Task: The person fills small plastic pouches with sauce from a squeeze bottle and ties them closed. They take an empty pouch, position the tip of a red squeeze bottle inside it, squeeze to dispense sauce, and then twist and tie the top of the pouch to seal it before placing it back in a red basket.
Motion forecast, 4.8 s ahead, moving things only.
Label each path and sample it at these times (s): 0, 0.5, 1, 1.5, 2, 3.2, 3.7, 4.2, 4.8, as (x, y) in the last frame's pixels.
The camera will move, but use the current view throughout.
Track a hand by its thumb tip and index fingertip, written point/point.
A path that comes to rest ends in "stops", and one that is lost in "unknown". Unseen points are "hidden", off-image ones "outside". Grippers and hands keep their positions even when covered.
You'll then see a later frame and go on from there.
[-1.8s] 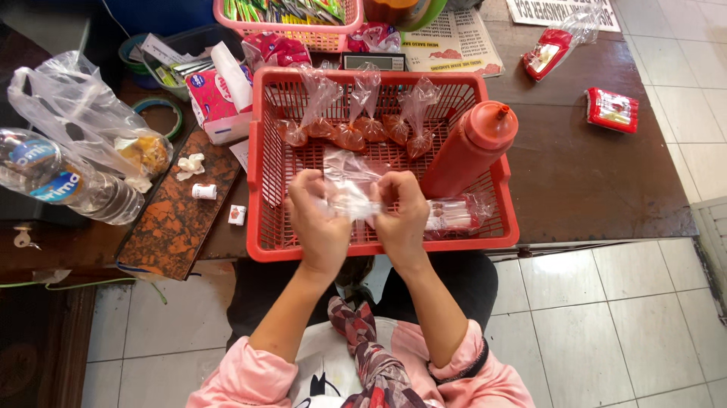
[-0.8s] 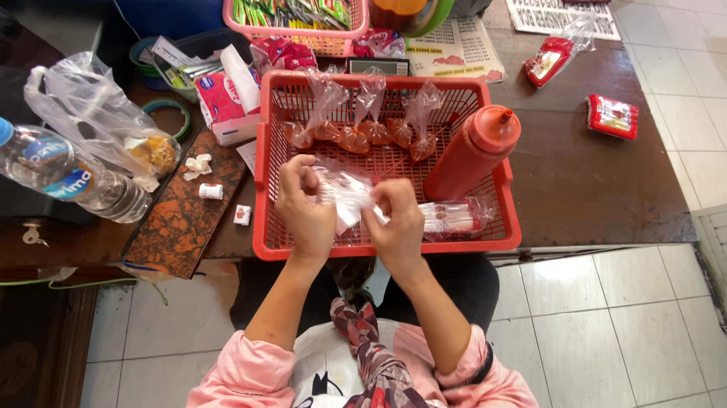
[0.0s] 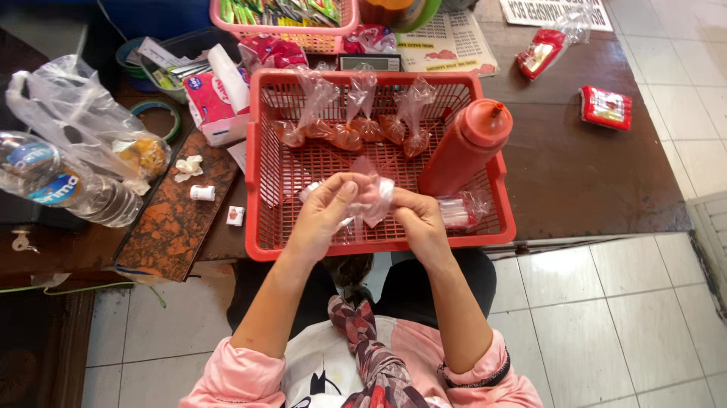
red squeeze bottle: (463, 148) (463, 148) (458, 141) (405, 164) (406, 156) (415, 153) (398, 165) (432, 142) (455, 154)
small clear plastic pouch: (369, 197) (400, 205) (362, 193) (324, 186) (323, 190) (322, 192) (322, 190) (324, 187) (347, 177)
left hand: (356, 184)/(367, 177) (392, 188)/(392, 186) (341, 178)/(341, 175) (301, 173)/(302, 176) (306, 172)/(306, 177) (309, 171)/(306, 181) (311, 172)/(307, 180) (307, 172)/(316, 179) (329, 167)/(336, 171)
right hand: (388, 205)/(370, 200) (419, 201)/(437, 193) (430, 164)/(482, 121) (407, 188)/(387, 137) (400, 175)/(369, 143) (405, 169)/(369, 142) (396, 187)/(377, 141) (409, 167)/(455, 121) (431, 174)/(497, 134)

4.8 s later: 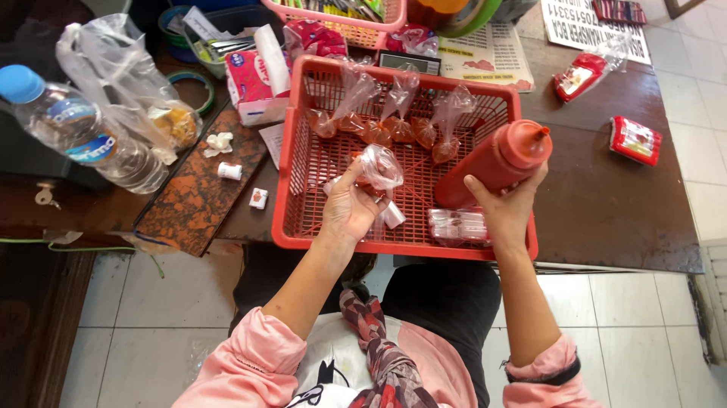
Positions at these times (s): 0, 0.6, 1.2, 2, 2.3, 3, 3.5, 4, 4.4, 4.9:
small clear plastic pouch: (377, 173) (385, 186) (404, 200) (387, 208) (394, 201) (388, 159) (377, 209) (383, 192) (381, 170) (371, 192)
left hand: (362, 161)/(366, 166) (385, 182)/(377, 169) (399, 214)/(403, 195) (387, 181)/(393, 173) (395, 198)/(389, 166) (375, 152)/(397, 102) (416, 193)/(407, 202) (396, 193)/(363, 217) (397, 167)/(379, 198) (396, 167)/(384, 197)
right hand: (463, 182)/(537, 151) (408, 208)/(398, 201) (421, 196)/(415, 186) (387, 210)/(387, 207) (399, 181)/(409, 180) (395, 176)/(389, 130) (374, 151)/(370, 146) (482, 91)/(470, 127) (396, 133)/(422, 112) (360, 178)/(360, 140)

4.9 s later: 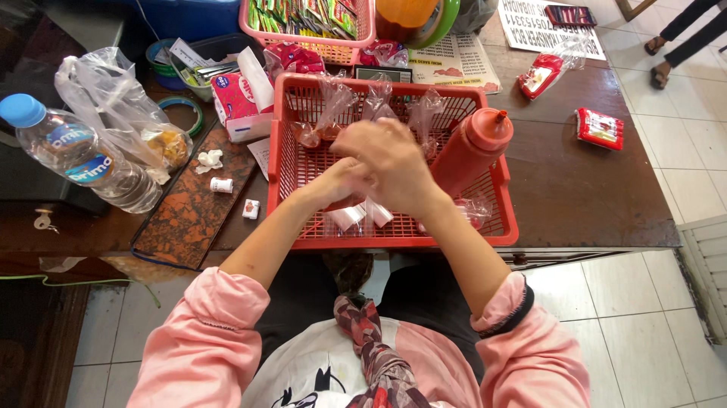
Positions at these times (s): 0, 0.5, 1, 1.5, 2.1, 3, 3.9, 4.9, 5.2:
small clear plastic pouch: (356, 187) (354, 181) (368, 176) (370, 152) (370, 147) (362, 164) (383, 164) (345, 158) (345, 123)
left hand: (377, 165)/(369, 194) (356, 179)/(347, 176) (361, 156)/(355, 158) (373, 148)/(377, 140) (367, 141)/(371, 135) (365, 158)/(362, 158) (380, 168)/(375, 171) (352, 155)/(350, 159) (343, 121)/(347, 127)
right hand: (343, 172)/(340, 137) (360, 178)/(374, 182) (356, 168)/(360, 182) (377, 135)/(374, 155) (368, 151)/(369, 149) (367, 170)/(367, 160) (391, 143)/(386, 169) (352, 180)/(351, 153) (345, 140)/(345, 123)

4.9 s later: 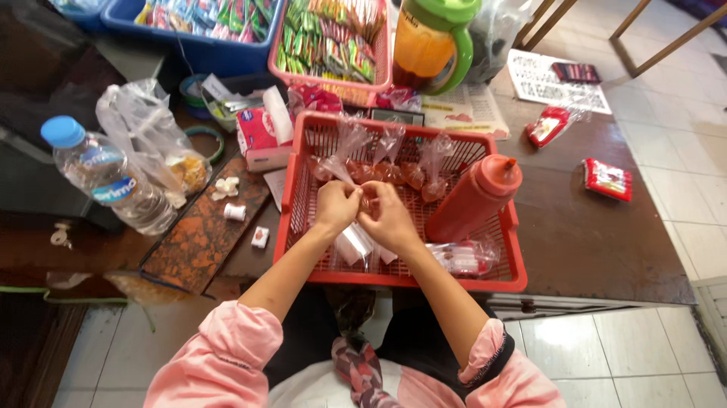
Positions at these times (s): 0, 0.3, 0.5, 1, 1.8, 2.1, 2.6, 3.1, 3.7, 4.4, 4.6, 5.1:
small clear plastic pouch: (357, 193) (359, 159) (354, 151) hidden hidden hidden hidden hidden hidden hidden hidden hidden
small clear plastic pouch: (361, 245) (361, 245) (361, 245) (361, 245) (361, 245) (361, 245) (369, 243) (407, 219) (386, 196) (388, 206) (405, 199) (399, 202)
bunch of tied sauce pouches: (381, 164) (381, 164) (381, 164) (401, 153) (437, 146) (434, 154) (426, 169) stops
left hand: (363, 190)/(361, 194) (357, 157)/(360, 163) (350, 149)/(347, 151) (366, 158)/(359, 158) (411, 167)/(417, 163) (412, 183)/(413, 186) (351, 234)/(362, 220) (395, 228)/(395, 224) (347, 171)/(347, 172) (341, 151)/(333, 143) (402, 212)/(404, 214) (400, 225)/(395, 221)
right hand: (362, 214)/(363, 188) (357, 175)/(359, 160) (349, 165)/(354, 151) (375, 185)/(372, 161) (407, 167)/(409, 164) (414, 172)/(415, 173) (382, 239)/(389, 229) (427, 220)/(420, 208) (433, 202)/(432, 201) (426, 206)/(427, 214) (410, 215)/(411, 216) (396, 218)/(396, 218)

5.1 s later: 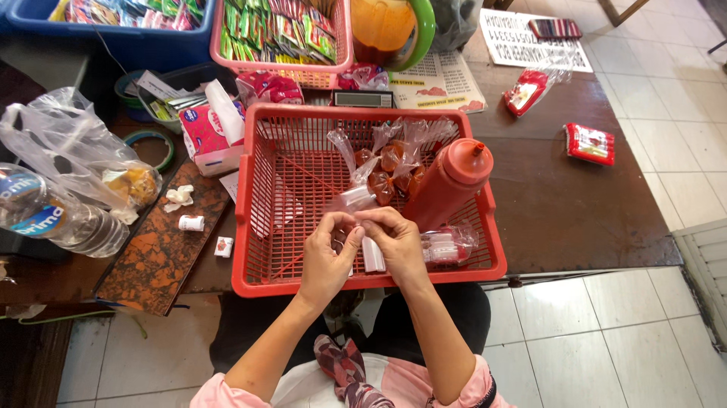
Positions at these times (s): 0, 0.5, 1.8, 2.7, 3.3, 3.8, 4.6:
small clear plastic pouch: (356, 205) (361, 219) (324, 212) (332, 217) (341, 227) (331, 223) (340, 233)
left hand: (361, 229)/(355, 224) (371, 236)/(359, 229) (311, 225)/(312, 200) (329, 233)/(320, 215) (328, 242)/(322, 214) (298, 228)/(297, 215) (320, 245)/(315, 209)
right hand: (356, 222)/(357, 220) (348, 240)/(357, 244) (349, 228)/(351, 218) (361, 228)/(366, 224) (344, 248)/(360, 214) (357, 226)/(364, 218) (338, 247)/(356, 215)

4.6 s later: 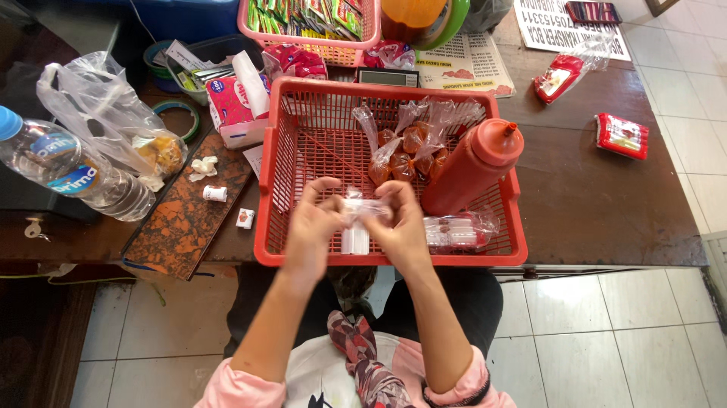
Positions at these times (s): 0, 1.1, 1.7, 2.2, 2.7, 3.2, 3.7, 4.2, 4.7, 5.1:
red squeeze bottle: (471, 167) (471, 167) (471, 167) (471, 167) (435, 157) (430, 173) (421, 162) (421, 159) (423, 163) (419, 172)
small clear plastic pouch: (363, 209) (361, 203) (380, 212) (406, 209) (343, 191) (336, 198) stops
left hand: (343, 219)/(340, 184) (361, 218)/(321, 163) (378, 200)/(383, 194) (395, 198)/(395, 191) (323, 182)/(323, 176) stops
right hand: (360, 223)/(380, 191) (373, 198)/(367, 199) (369, 214)/(365, 212) (444, 197)/(509, 179) (417, 187)/(458, 132) (419, 190)/(396, 149) (400, 173)/(373, 153) (401, 171)/(373, 152) (409, 175)/(377, 150) (412, 187)/(387, 150)

